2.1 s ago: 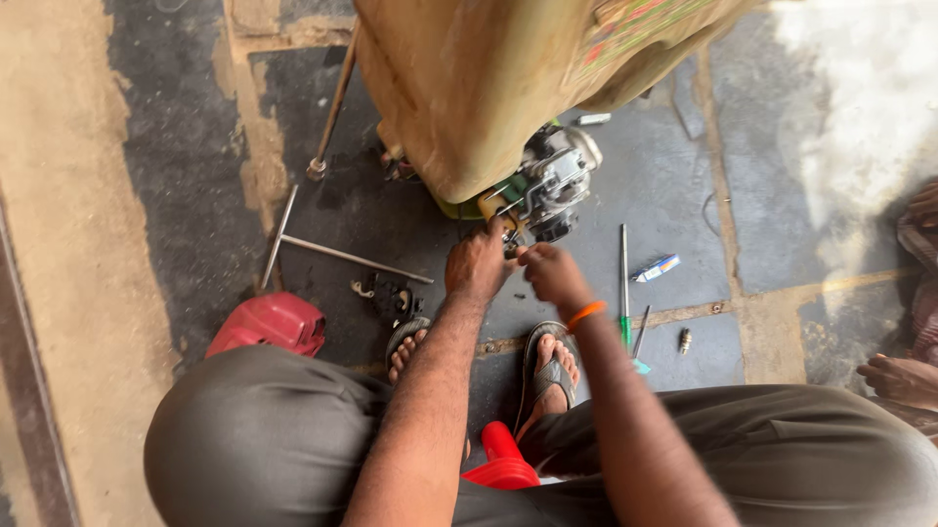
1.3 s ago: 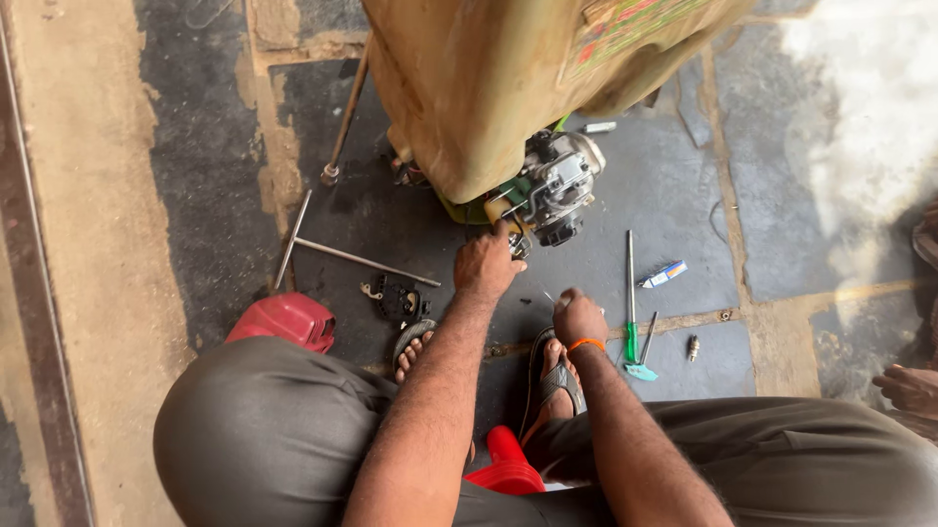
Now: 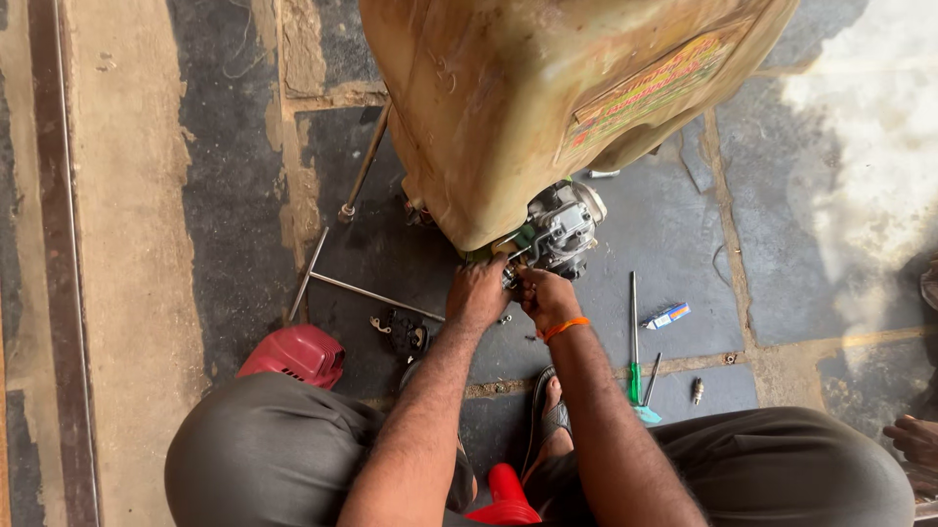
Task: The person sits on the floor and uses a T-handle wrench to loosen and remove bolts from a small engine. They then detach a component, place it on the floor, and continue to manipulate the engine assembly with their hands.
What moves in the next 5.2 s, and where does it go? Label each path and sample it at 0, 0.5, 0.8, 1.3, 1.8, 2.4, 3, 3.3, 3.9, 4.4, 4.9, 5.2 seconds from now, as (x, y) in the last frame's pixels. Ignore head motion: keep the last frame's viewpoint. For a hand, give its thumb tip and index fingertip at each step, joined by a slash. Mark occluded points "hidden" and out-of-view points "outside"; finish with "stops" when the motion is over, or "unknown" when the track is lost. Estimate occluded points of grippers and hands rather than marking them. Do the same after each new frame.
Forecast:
small green-handled screwdriver: hidden hidden hidden hidden hidden (566, 351) hidden hidden hidden (559, 341) (525, 319) (519, 380)
left hand: (504, 292)/(503, 264) (499, 284)/(502, 260) (495, 279)/(492, 264) (496, 269)/(497, 264) (500, 276)/(500, 266) (500, 284)/(501, 259) (498, 283)/(495, 257) (494, 279)/(493, 247) (496, 304)/(498, 268) (512, 296)/(505, 262) stops
right hand: (519, 264)/(520, 272) (515, 277)/(519, 268) (516, 283)/(518, 268) (521, 287)/(521, 280) (526, 284)/(525, 279) (524, 282)/(524, 270) (537, 294)/(540, 290) (523, 300)/(533, 295) (559, 339)/(558, 334) (558, 308)/(562, 307) (544, 297)/(541, 301) (538, 324)/(551, 324)

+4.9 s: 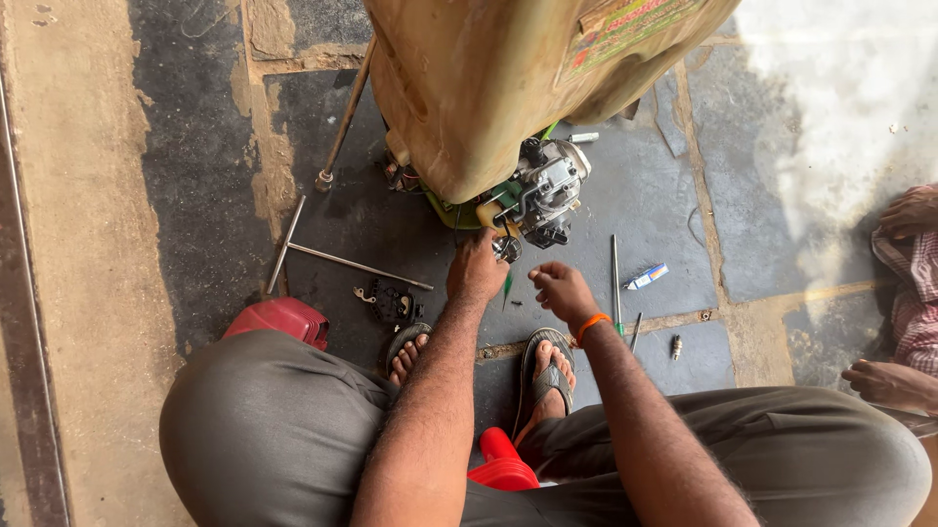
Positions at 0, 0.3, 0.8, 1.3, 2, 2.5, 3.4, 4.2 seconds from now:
small green-handled screwdriver: (507, 288) (502, 350) (523, 312) (520, 290) (517, 257) (526, 257) (525, 262) (530, 270)
small metal carburetor: (504, 249) (501, 250) (477, 239) (485, 233) (490, 233) (492, 238) (516, 250) (508, 256)
left hand: (501, 264)/(492, 231) (498, 263)/(492, 232) (489, 252)/(476, 222) (497, 244)/(478, 213) (499, 244)/(484, 218) (499, 249)/(488, 222) (521, 265)/(501, 238) (516, 271)/(498, 242)
right hand: (525, 266)/(522, 271) (519, 294)/(532, 294) (522, 300)/(524, 307) (531, 246)/(537, 259) (520, 241)/(514, 259) (530, 254)/(519, 270) (526, 266)/(529, 276) (515, 266)/(521, 271)

